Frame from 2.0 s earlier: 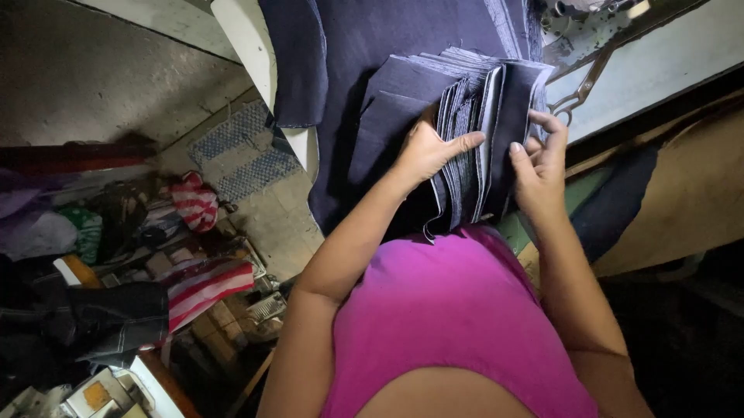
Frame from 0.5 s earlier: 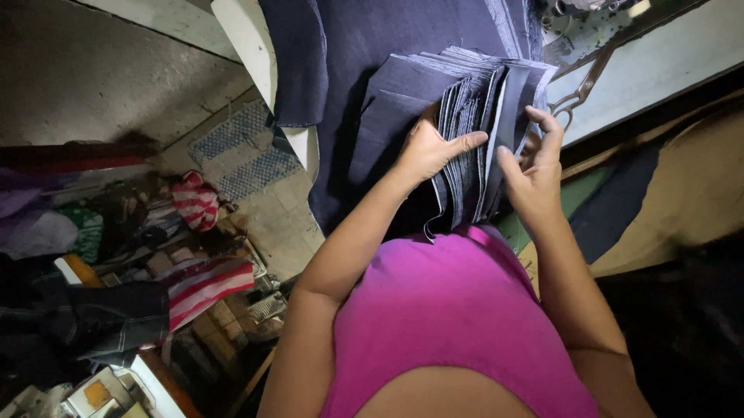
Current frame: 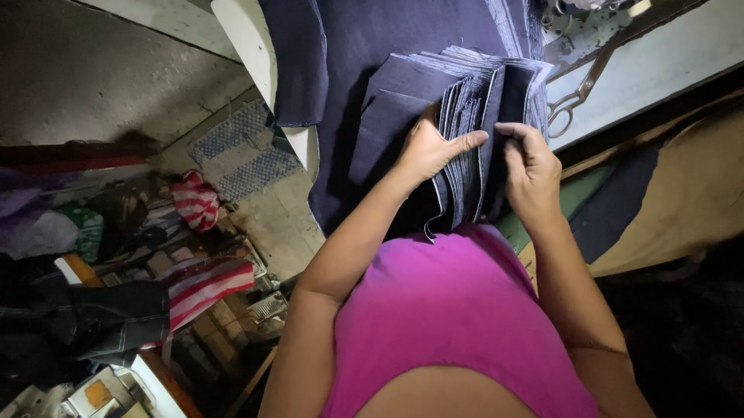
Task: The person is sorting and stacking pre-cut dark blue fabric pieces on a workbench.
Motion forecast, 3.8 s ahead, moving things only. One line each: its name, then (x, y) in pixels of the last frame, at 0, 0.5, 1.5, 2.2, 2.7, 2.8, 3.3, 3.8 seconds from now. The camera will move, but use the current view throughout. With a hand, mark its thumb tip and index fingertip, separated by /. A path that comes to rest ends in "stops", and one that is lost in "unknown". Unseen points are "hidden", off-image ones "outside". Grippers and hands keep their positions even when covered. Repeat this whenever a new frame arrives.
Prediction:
left hand: (486, 134)/(456, 107) (490, 137)/(456, 106) (476, 138)/(456, 118) (472, 139)/(456, 119) (471, 141)/(451, 113) (471, 139)/(450, 112) (480, 145)/(451, 114) (480, 144)/(453, 111)
right hand: (511, 141)/(500, 126) (499, 153)/(502, 140) (468, 173)/(489, 134) (486, 155)/(491, 142) (497, 153)/(512, 128) (503, 155)/(512, 142) (485, 166)/(493, 146) (484, 172)/(495, 149)

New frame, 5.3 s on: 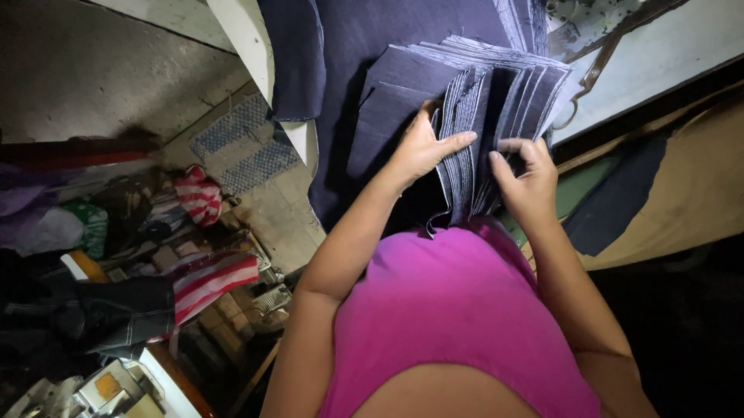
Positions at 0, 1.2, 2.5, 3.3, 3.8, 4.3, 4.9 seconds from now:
right hand: (495, 155)/(500, 145) (479, 169)/(492, 146) (482, 163)/(494, 146) (482, 165)/(494, 144) (479, 164)/(492, 143) (476, 169)/(487, 143) (486, 160)/(492, 143)

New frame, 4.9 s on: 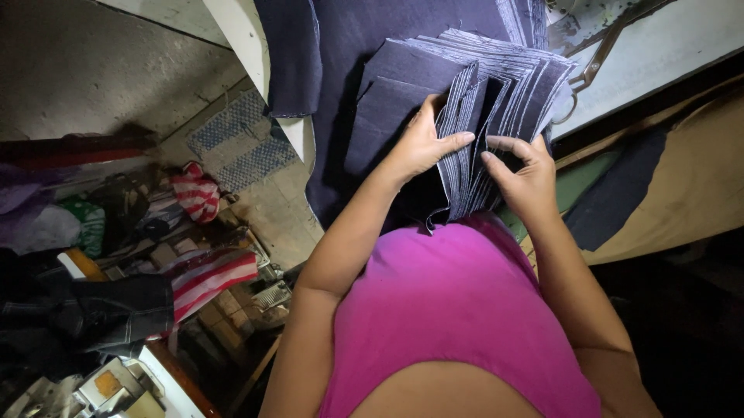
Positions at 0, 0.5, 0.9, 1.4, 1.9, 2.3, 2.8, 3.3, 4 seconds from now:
thick stack of small denim pieces: (509, 114) (502, 119) (473, 126) (457, 127) (444, 125) (447, 128) (504, 152) outside (571, 199)
thin stack of small denim pieces: (398, 116) (397, 119) (363, 138) (338, 94) (257, 36) (271, 39) (257, 9) (271, 11) (237, 123)
small pile of curved denim cutouts: (292, 58) (292, 58) (292, 58) (292, 58) (292, 58) (292, 58) outside outside hidden
left hand: (472, 138)/(450, 102) (462, 132)/(448, 104) (337, 151)/(331, 132) (346, 114)/(318, 48) (338, 109)/(306, 43) (316, 106)/(284, 60) (280, 76)/(276, 33) (280, 85)/(281, 35) (258, 159)/(249, 170)
right hand: (485, 154)/(491, 137) (494, 156)/(519, 131) (515, 134)/(543, 127) (485, 156)/(522, 120) (474, 154)/(527, 124) (474, 150)/(528, 115) (538, 191)/(577, 161) (722, 284)/outside (581, 134)/(579, 122)

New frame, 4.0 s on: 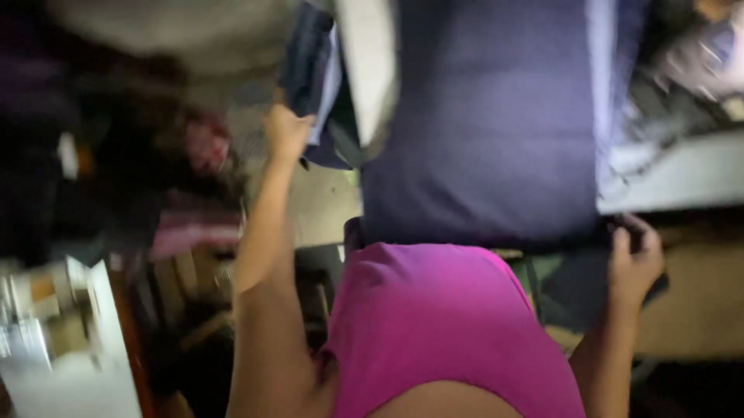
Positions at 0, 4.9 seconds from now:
thin stack of small denim pieces: (312, 75) (35, 176)
left hand: (313, 118)/(298, 124) (49, 222)/(55, 206)
right hand: (621, 232)/(624, 221) (372, 143)/(368, 122)

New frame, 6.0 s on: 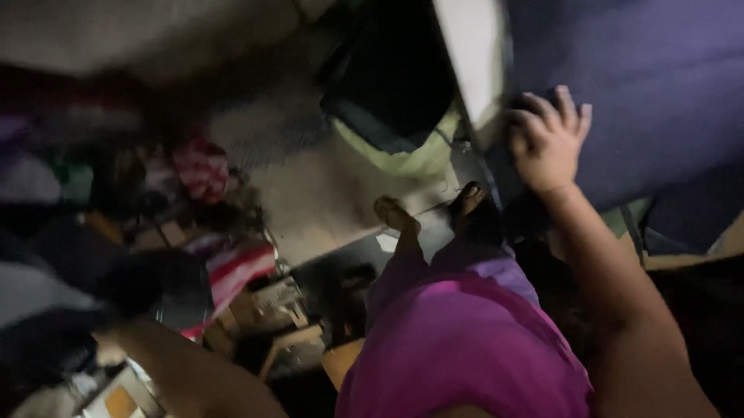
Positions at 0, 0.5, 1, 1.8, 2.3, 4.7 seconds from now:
thick stack of small denim pieces: (692, 215) (692, 215) (701, 208) (729, 201) (722, 209) outside
left hand: (86, 351)/(74, 378) (493, 144)/(470, 119) (635, 123)/(634, 98) (652, 122)/(642, 96) (646, 121)/(641, 97) outside
right hand: (516, 130)/(513, 116) (591, 154)/(593, 135) (727, 223)/outside outside outside/(726, 225) unknown

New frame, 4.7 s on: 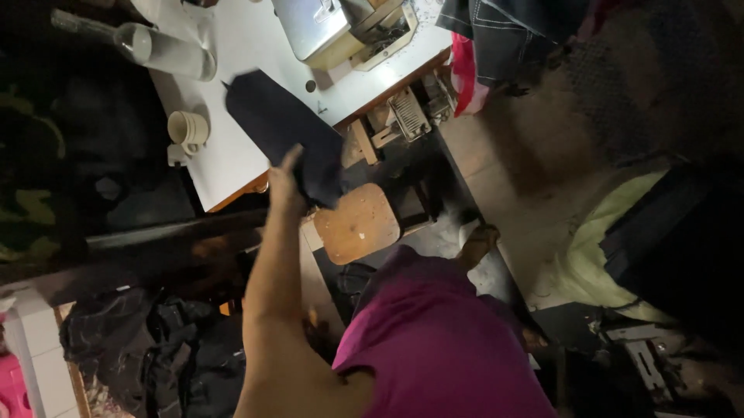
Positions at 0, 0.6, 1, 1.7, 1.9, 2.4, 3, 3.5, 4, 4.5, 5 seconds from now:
thick stack of small denim pieces: (288, 134) (287, 67) (332, 98) hidden hidden hidden hidden hidden hidden hidden hidden
left hand: (308, 142)/(288, 139) (303, 106)/(269, 93) (464, 187)/(461, 156) outside outside outside/(613, 407) outside outside outside outside outside

